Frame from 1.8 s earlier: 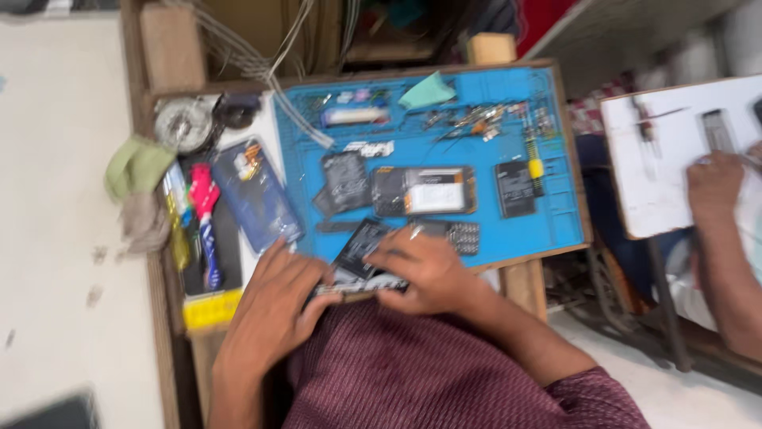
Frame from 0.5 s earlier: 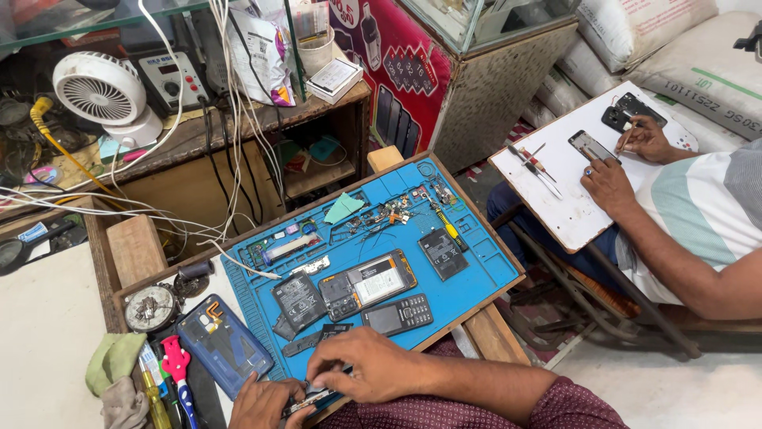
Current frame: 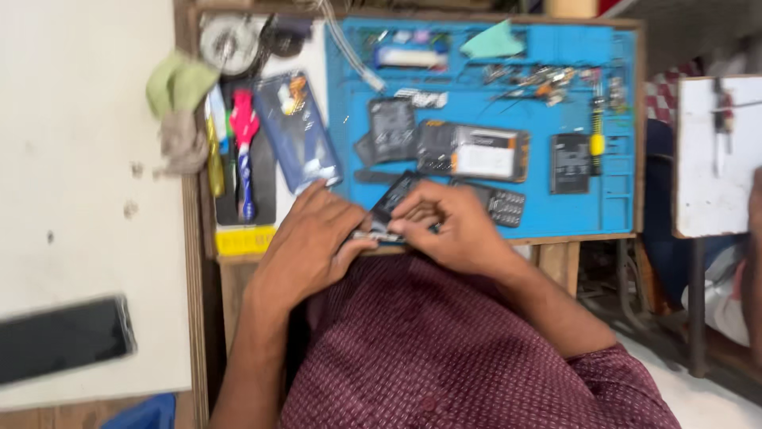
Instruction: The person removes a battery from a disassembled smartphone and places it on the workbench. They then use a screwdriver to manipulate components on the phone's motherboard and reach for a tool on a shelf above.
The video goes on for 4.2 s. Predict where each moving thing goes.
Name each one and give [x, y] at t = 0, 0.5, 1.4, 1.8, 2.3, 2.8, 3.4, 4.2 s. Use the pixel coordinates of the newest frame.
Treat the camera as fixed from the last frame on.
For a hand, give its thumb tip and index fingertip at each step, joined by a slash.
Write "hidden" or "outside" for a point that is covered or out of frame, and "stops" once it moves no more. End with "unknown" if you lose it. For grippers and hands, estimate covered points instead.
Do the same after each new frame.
disassembled smartphone frame: [381, 236] [372, 260] [370, 260] [369, 259] [374, 259] [374, 258] [373, 248] [347, 231]
left hand: [373, 245]/[363, 226] [359, 273]/[351, 252] [359, 272]/[344, 256] [360, 271]/[345, 257] [358, 272]/[341, 258] [359, 270]/[342, 257] [359, 261]/[344, 244] [332, 232]/[322, 213]
right hand: [396, 228]/[400, 217] [389, 249]/[395, 240] [386, 247]/[394, 238] [384, 247]/[392, 238] [385, 250]/[397, 243] [385, 250]/[396, 243] [390, 239]/[400, 234] [375, 245]/[387, 236]

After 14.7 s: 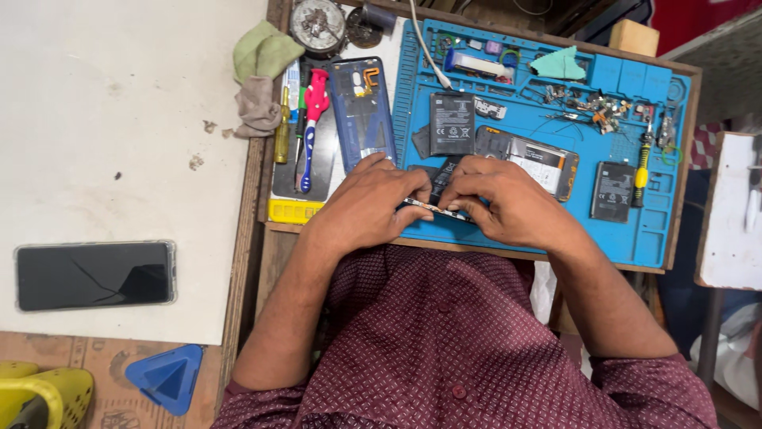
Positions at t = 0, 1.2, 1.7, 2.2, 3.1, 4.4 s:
disassembled smartphone frame: [436, 210] [437, 231] hidden hidden hidden hidden
left hand: [426, 219]/[417, 199] [413, 234]/[404, 216] [409, 210]/[399, 213] [407, 206]/[394, 209] [395, 196]/[394, 204] [397, 198]/[395, 205]

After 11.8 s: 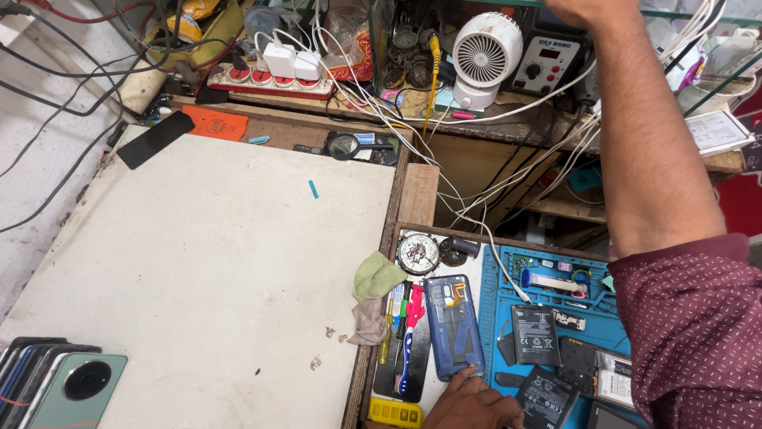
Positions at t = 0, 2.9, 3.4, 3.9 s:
left hand: [512, 424]/[509, 422] [515, 420]/[508, 417] [515, 414]/[507, 412] outside/[512, 421]

